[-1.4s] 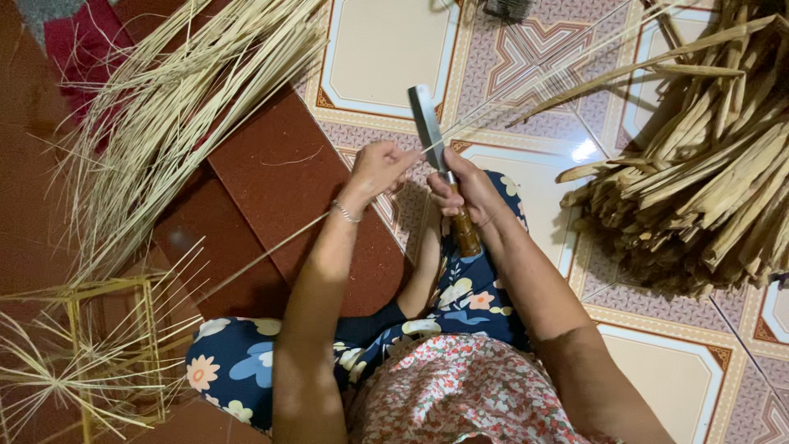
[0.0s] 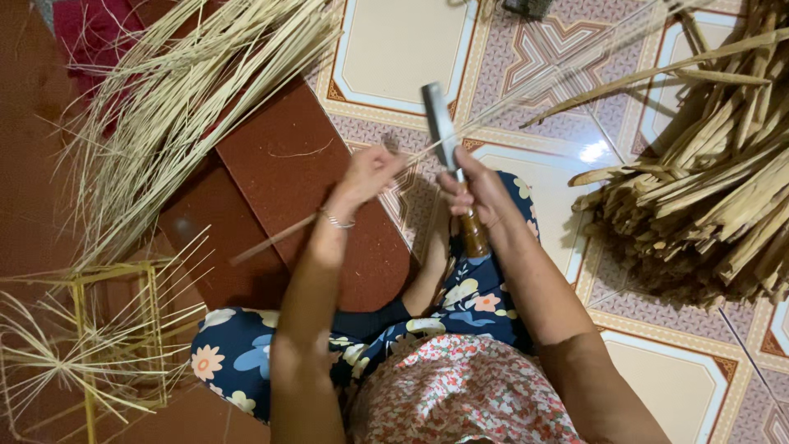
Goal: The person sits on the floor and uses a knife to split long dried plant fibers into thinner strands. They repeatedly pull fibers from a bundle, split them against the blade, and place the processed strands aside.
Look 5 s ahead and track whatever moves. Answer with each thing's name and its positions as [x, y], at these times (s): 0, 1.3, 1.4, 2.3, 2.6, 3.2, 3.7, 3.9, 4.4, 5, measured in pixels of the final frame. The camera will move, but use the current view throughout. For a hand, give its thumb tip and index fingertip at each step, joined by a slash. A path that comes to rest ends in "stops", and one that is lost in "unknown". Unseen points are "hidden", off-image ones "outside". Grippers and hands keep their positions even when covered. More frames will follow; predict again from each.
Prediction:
knife with wooden handle: [451, 163] [452, 160] [449, 162] [438, 166] [423, 180] [400, 215] [408, 287] [376, 274] [426, 219] [427, 206]
long thin pale fiber strand: [422, 153] [435, 141] [435, 142] [468, 126] [469, 123] [487, 108] [491, 103] [474, 84] [351, 140] [353, 142]
long thin pale fiber strand: hidden hidden hidden hidden hidden hidden hidden hidden [357, 149] [371, 139]
left hand: [402, 162]/[394, 173] [371, 178]/[364, 187] [372, 177]/[366, 185] [375, 172]/[369, 182] [386, 174]/[382, 185] [439, 143]/[438, 144] [475, 101]/[474, 119] [464, 84]/[459, 97] [208, 204]/[211, 195] [346, 136]/[347, 146]
right hand: [457, 147]/[440, 154] [459, 142]/[427, 147] [454, 144]/[423, 149] [445, 153]/[418, 162] [429, 163]/[408, 173] [393, 197]/[388, 213] [364, 258]/[361, 274] [365, 260]/[362, 271] [431, 208]/[400, 214] [435, 197]/[413, 186]

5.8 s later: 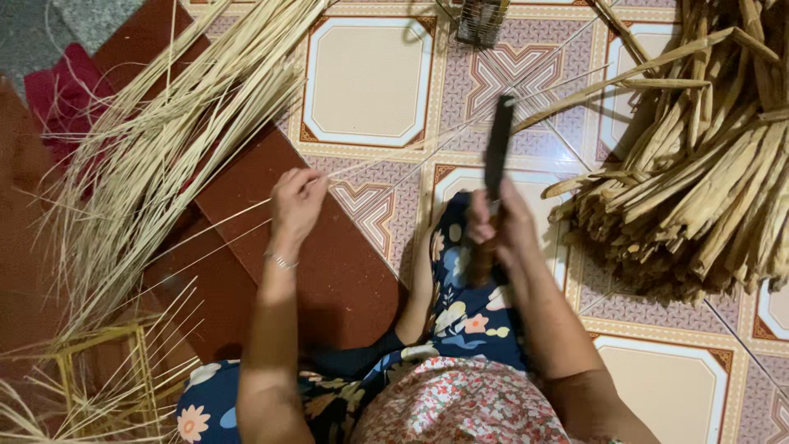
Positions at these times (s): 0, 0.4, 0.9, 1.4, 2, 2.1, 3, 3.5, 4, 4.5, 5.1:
knife with wooden handle: [493, 183] [550, 196] [522, 232] [457, 254] [467, 274] stops
long thin pale fiber strand: [330, 176] [290, 206] [315, 228] [276, 255] [275, 275] [275, 277] [284, 293] stops
long thin pale fiber strand: [370, 164] [367, 180] [338, 219] stops
left hand: [324, 181]/[321, 179] [273, 206]/[273, 206] [317, 233]/[315, 228] [421, 236]/[419, 226] [432, 261]/[429, 256] [433, 263]/[432, 257] [433, 263]/[430, 261] stops
right hand: [509, 176]/[483, 172] [580, 189]/[540, 161] [544, 225]/[495, 210] [471, 251]/[438, 229] [490, 272]/[442, 249] [493, 272]/[443, 253] [490, 269]/[441, 255] stops

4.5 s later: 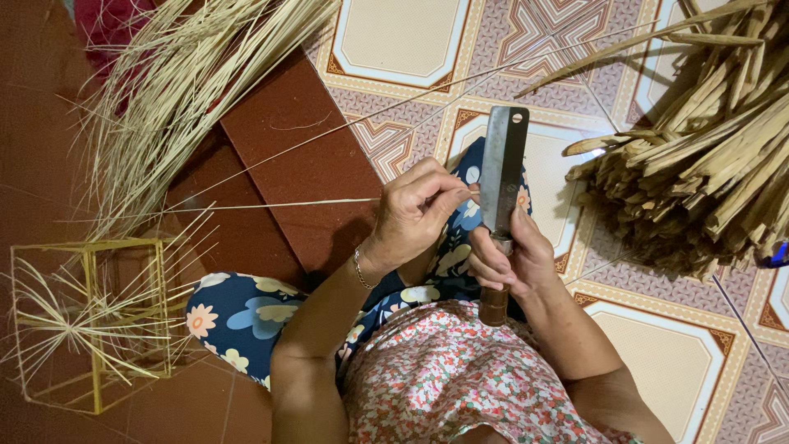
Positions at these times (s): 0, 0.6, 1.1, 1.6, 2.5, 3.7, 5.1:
knife with wooden handle: [499, 210] [497, 210] [492, 210] [489, 210] [500, 198] [487, 195] [481, 175]
left hand: [465, 190]/[463, 191] [462, 192]/[459, 189] [461, 189]/[458, 189] [461, 191]/[460, 189] [457, 185]/[453, 190] [460, 186]/[452, 189] [492, 188]/[473, 176]
right hand: [525, 204]/[474, 190] [520, 205]/[471, 191] [516, 203]/[471, 192] [513, 203]/[470, 191] [525, 190]/[470, 188] [509, 189]/[468, 184] [499, 180]/[478, 183]

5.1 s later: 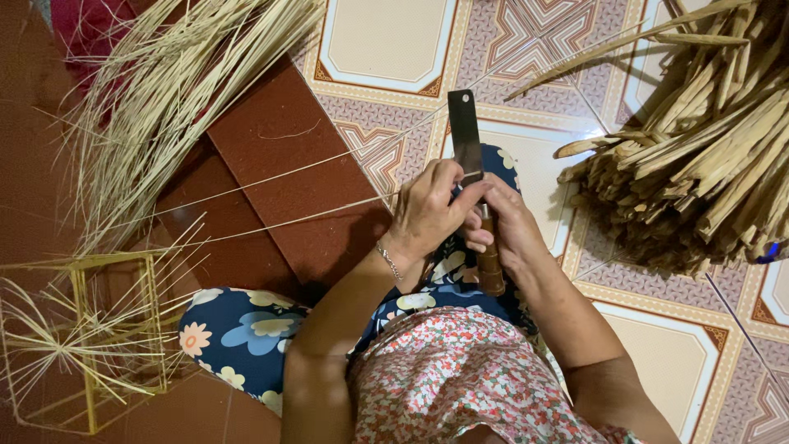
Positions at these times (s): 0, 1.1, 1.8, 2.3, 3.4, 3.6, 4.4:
knife with wooden handle: [472, 175] [478, 185] [482, 190] [473, 190] [479, 187] [493, 179] [469, 305]
long thin pale fiber strand: [314, 216] [314, 212] [314, 210] [315, 212] [311, 215] [318, 211] [321, 244]
left hand: [483, 189]/[464, 177] [437, 181]/[431, 169] [438, 185]/[438, 186] [444, 186]/[441, 173] [444, 186]/[437, 154] [430, 182]/[433, 173] [426, 322]/[428, 324]
right hand: [490, 180]/[470, 184] [500, 175]/[467, 175] [501, 180]/[453, 189] [492, 177]/[460, 182] [498, 168]/[463, 188] [513, 164]/[470, 175] [518, 319]/[469, 341]

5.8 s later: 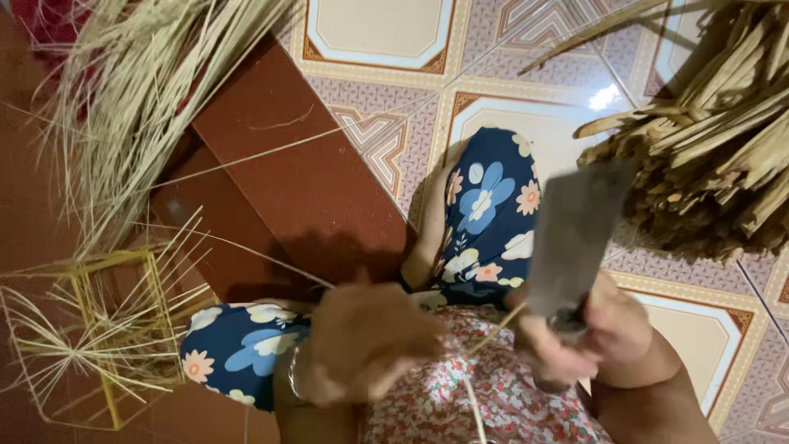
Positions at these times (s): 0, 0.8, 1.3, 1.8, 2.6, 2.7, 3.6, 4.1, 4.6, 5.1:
knife with wooden handle: [573, 265] [605, 144] [603, 109] [485, 209] [503, 131] [504, 129] [524, 83] [537, 64] [466, 116] [445, 141]
long thin pale fiber strand: [323, 282] [415, 239] [409, 217] [401, 210] [403, 182] [403, 176] [402, 151] [399, 137] [403, 122] [416, 136]
left hand: [446, 353]/[452, 335] [411, 243]/[409, 234] [421, 223]/[419, 219] [419, 220]/[401, 202] [410, 185]/[407, 183] [404, 178]/[403, 176] [399, 158]/[402, 155] [391, 143]/[394, 141] [401, 131]/[403, 126] [410, 143]/[410, 142]
right hand: [588, 291]/[525, 328] [636, 147]/[568, 145] [637, 108]/[579, 107] [518, 216]/[469, 212] [525, 115]/[483, 126] [527, 108]/[489, 119] [540, 58]/[520, 77] [551, 40]/[536, 57] [480, 102]/[444, 106] [461, 124]/[433, 134]

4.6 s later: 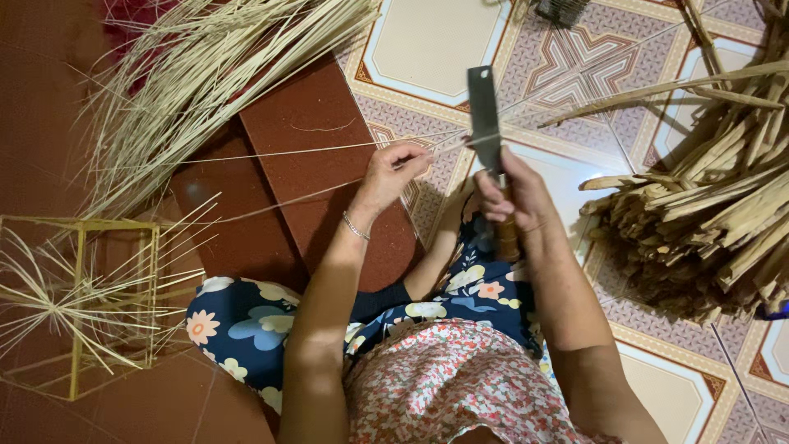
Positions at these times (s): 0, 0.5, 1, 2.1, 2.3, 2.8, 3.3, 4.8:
knife with wooden handle: [491, 158] [469, 175] [427, 242] [393, 265] [475, 241] [544, 171] [546, 146] [453, 167]
long thin pale fiber strand: [432, 154] [443, 168] [397, 244] [419, 290] [415, 248] [434, 207] [425, 193] [418, 174]
left hand: [427, 162]/[429, 158] [435, 173]/[435, 173] [394, 241]/[384, 242] [372, 266]/[351, 250] [397, 234]/[390, 227] [425, 204]/[424, 200] [420, 193]/[417, 193] [414, 178]/[414, 178]
right hand: [505, 149]/[472, 146] [487, 164]/[459, 168] [458, 265]/[427, 264] [447, 305]/[410, 310] [510, 256]/[447, 258] [571, 178]/[513, 174] [574, 136]/[525, 139] [467, 153]/[447, 164]

